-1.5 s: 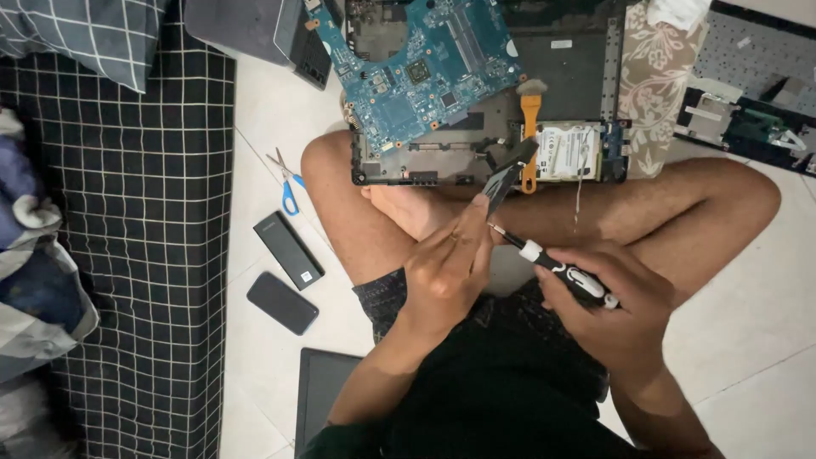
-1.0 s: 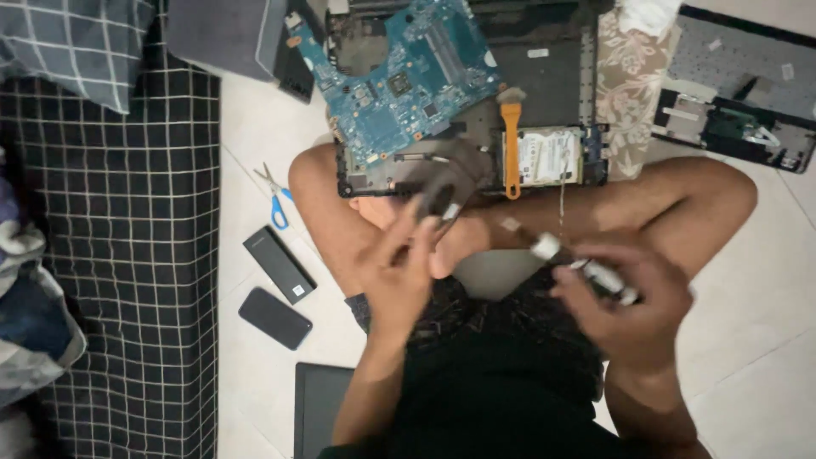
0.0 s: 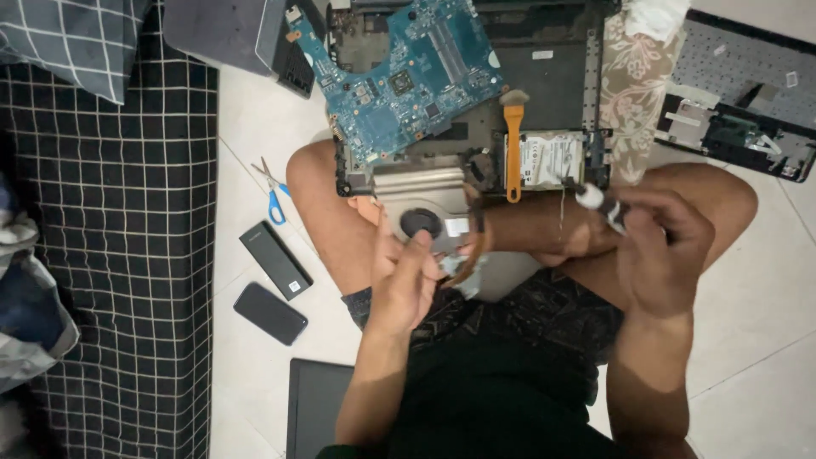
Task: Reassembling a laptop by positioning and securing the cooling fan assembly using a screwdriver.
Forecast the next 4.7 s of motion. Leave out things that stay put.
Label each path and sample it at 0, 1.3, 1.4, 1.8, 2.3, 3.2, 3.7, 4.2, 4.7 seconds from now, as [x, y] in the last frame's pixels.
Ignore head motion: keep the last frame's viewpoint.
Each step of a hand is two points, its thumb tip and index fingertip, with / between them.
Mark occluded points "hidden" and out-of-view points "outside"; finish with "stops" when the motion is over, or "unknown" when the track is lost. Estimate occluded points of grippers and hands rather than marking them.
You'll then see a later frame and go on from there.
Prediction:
metal cooling fan and heatsink assembly: [427, 214] [430, 231] [431, 233] [432, 238] [430, 244] [432, 251] [430, 254] [454, 280] [467, 269]
black and white screwdriver: [612, 212] [560, 282] [560, 282] [558, 281] [558, 283] [561, 289] [584, 276] [546, 322] [533, 306]
left hand: [426, 232]/[404, 184] [465, 267]/[420, 213] [468, 273]/[425, 219] [475, 277]/[431, 231] [474, 276]/[426, 230] [475, 282]/[431, 234] [472, 286]/[431, 236] [486, 299]/[472, 263] [482, 280]/[472, 267]
right hand: [632, 206]/[625, 194] [557, 288]/[559, 271] [557, 287]/[558, 271] [560, 288]/[557, 269] [561, 287]/[556, 272] [563, 290]/[555, 274] [587, 289]/[581, 262] [498, 299]/[498, 285] [501, 282]/[499, 268]

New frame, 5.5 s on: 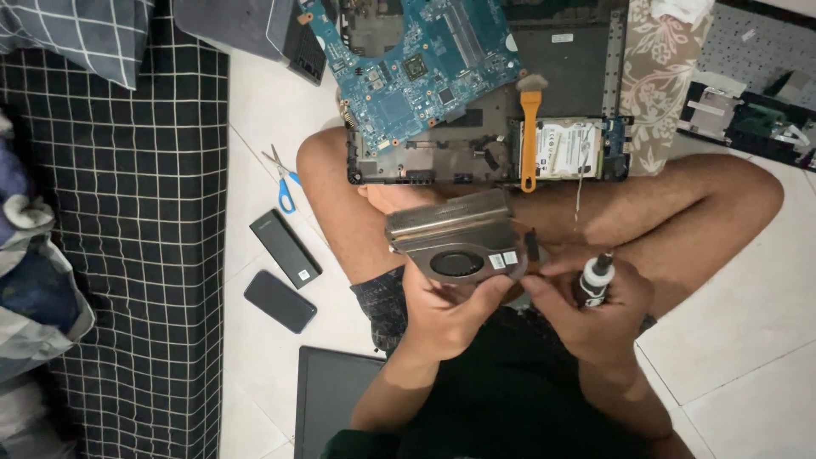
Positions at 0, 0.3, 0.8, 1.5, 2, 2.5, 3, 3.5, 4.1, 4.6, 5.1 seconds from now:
metal cooling fan and heatsink assembly: [456, 244] [445, 239] [428, 234] [434, 234] [433, 234] [439, 232] [437, 234] [439, 226] stops
black and white screwdriver: [594, 280] [568, 298] [568, 301] [561, 297] [563, 293] [559, 288] [558, 292] [556, 288] [558, 293] [561, 299] [572, 305]
left hand: [503, 275]/[496, 248] [493, 268]/[471, 237] [481, 267]/[443, 220] [482, 271]/[448, 227] [482, 268]/[449, 228] [489, 267]/[457, 231] [488, 267]/[459, 236] [477, 260]/[447, 223] stops
right hand: [526, 275]/[542, 274] [530, 300]/[545, 271] [565, 304]/[564, 282] [570, 299]/[563, 280] [570, 294]/[562, 277] [570, 286]/[559, 272] [571, 294]/[560, 279] [564, 293]/[557, 273] [562, 298]/[559, 278] [566, 302]/[562, 282] [568, 311]/[574, 293]

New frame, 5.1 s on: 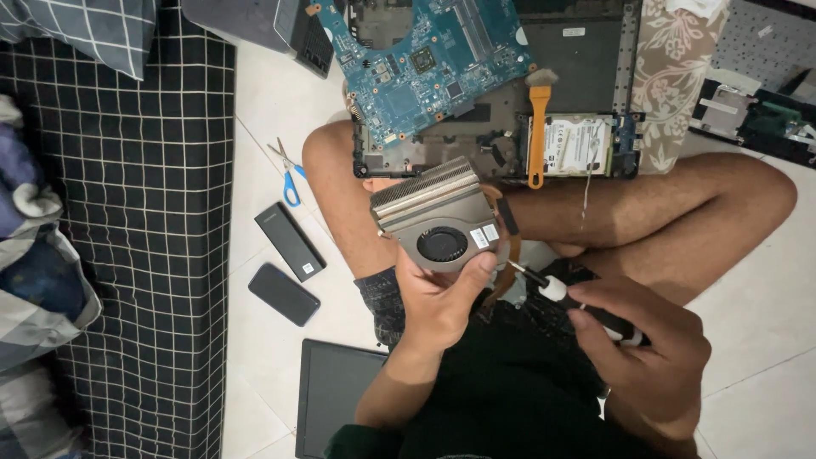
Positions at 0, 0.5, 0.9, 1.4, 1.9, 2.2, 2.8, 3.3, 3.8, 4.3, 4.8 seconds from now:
metal cooling fan and heatsink assembly: [437, 223] [441, 231] [432, 238] [438, 232] [435, 228] [434, 227] [436, 233] [439, 234] [438, 225] [485, 201] [494, 202]
black and white screwdriver: [576, 303] [577, 305] [582, 310] [576, 305] [575, 305] [575, 307] [573, 302] [576, 301] [566, 289] [536, 253] [540, 267]
left hand: [487, 257]/[454, 217] [489, 265]/[460, 223] [487, 269]/[478, 250] [488, 264]/[471, 234] [483, 262]/[461, 230] [483, 258]/[460, 231] [485, 263]/[464, 238] [491, 260]/[477, 244] [479, 244]/[446, 212] [467, 221]/[445, 198] [464, 226]/[482, 220]
right hand: [572, 309]/[579, 291] [573, 307]/[576, 291] [575, 313]/[583, 295] [573, 309]/[577, 294] [574, 307]/[576, 292] [570, 308]/[574, 295] [572, 304]/[571, 290] [576, 298]/[574, 286] [563, 290]/[564, 275] [534, 255]/[536, 237] [530, 270]/[538, 259]

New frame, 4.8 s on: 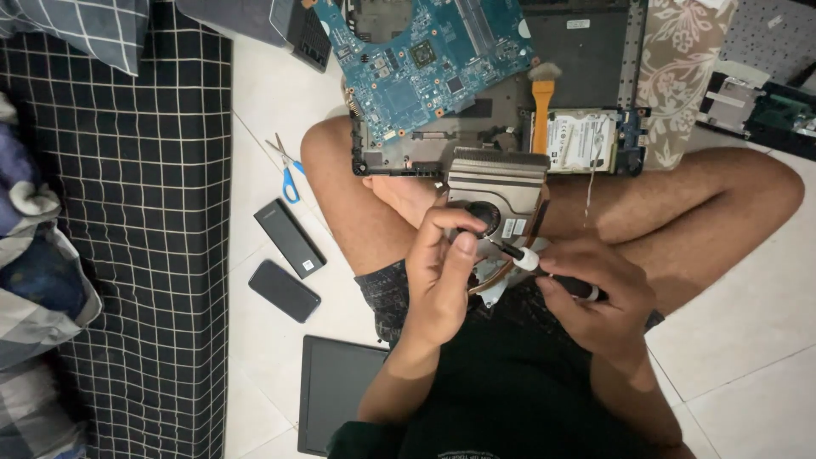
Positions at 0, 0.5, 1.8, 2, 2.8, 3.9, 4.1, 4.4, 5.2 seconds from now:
metal cooling fan and heatsink assembly: [496, 203] [499, 206] [499, 214] [497, 212] [494, 210] [451, 211] [453, 213] [452, 213] [461, 222]
black and white screwdriver: [543, 268] [543, 274] [551, 286] [551, 284] [554, 281] [562, 277] stops
left hand: [466, 228]/[484, 221] [476, 236]/[484, 230] [478, 247]/[485, 245] [477, 245]/[484, 242] [486, 250]/[491, 239] [458, 241]/[361, 206] [460, 245]/[380, 206] [459, 247]/[385, 211] [465, 255]/[421, 221]
right hand: [533, 271]/[541, 259] [539, 277]/[538, 268] [542, 290]/[552, 277] [536, 287]/[550, 278] [539, 282]/[554, 271] [553, 281]/[560, 268] [546, 280]/[557, 264] stops

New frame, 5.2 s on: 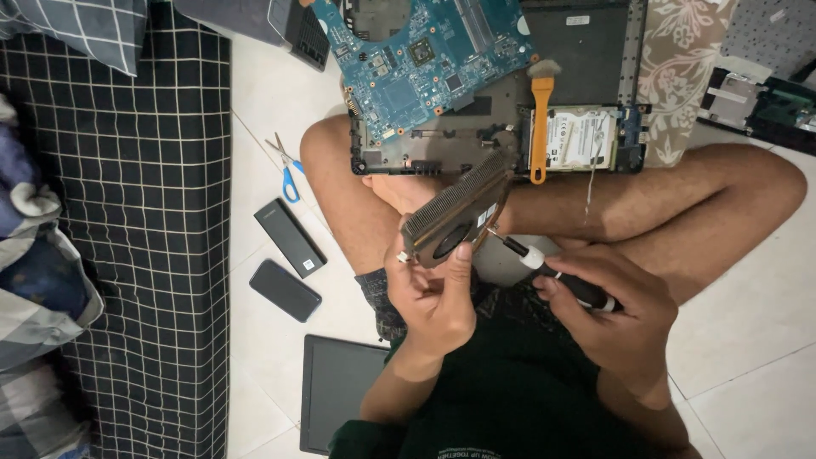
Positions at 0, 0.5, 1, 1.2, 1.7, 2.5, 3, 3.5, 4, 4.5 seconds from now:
metal cooling fan and heatsink assembly: [458, 219] [492, 230] [457, 209] [454, 196] [428, 197] [431, 170] [429, 179] [437, 178] [413, 187] [419, 201]
black and white screwdriver: [555, 272] [551, 276] [543, 265] [542, 252] [517, 219] [522, 193] [527, 166] [517, 175] [508, 183] [498, 191]
left hand: [462, 252]/[418, 218] [480, 253]/[474, 234] [462, 240]/[458, 221] [468, 226]/[466, 218] [454, 242]/[450, 139] [442, 213]/[428, 103] [444, 230]/[424, 116] [449, 214]/[417, 122] [433, 232]/[403, 121] [437, 240]/[409, 134]
right hand: [543, 277]/[551, 259] [538, 283]/[552, 259] [531, 276]/[549, 255] [538, 258]/[546, 240] [589, 233]/[549, 223] [479, 246]/[486, 166] [479, 277]/[536, 195] [456, 297]/[498, 178] [461, 261]/[456, 172] [474, 285]/[464, 178]

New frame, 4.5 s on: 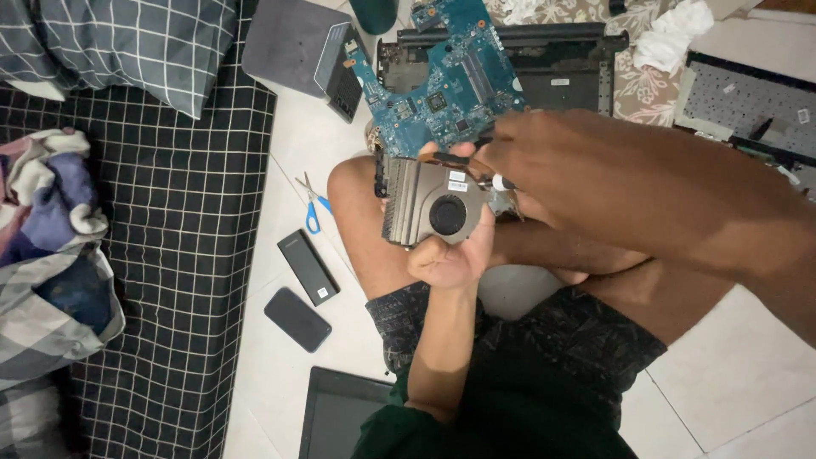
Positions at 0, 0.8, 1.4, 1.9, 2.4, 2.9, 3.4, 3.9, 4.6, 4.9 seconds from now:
metal cooling fan and heatsink assembly: [437, 203] [434, 209] [437, 211] [402, 200] [325, 173] [347, 160] [361, 155] [428, 153] [503, 142] [505, 150]
black and white screwdriver: [502, 182] [496, 191] [529, 172] [556, 157] [625, 91] [613, 119] [592, 127] [643, 171] [627, 205] [617, 204]
left hand: [451, 236]/[431, 149] [447, 236]/[429, 155] [451, 244]/[433, 153] [399, 226]/[392, 149] [334, 169]/[320, 141] [380, 169]/[348, 135] [397, 163]/[363, 122] [453, 157]/[391, 125] [537, 175]/[535, 160] [532, 182]/[535, 178]
right hand: [484, 255]/[475, 178] [471, 255]/[478, 186] [463, 260]/[496, 203] [563, 169]/[534, 146] [627, 94]/[635, 88] [634, 107]/[636, 116] [603, 120]/[612, 121] [667, 157]/[658, 165] [665, 202]/[653, 196] [656, 198]/[642, 195]

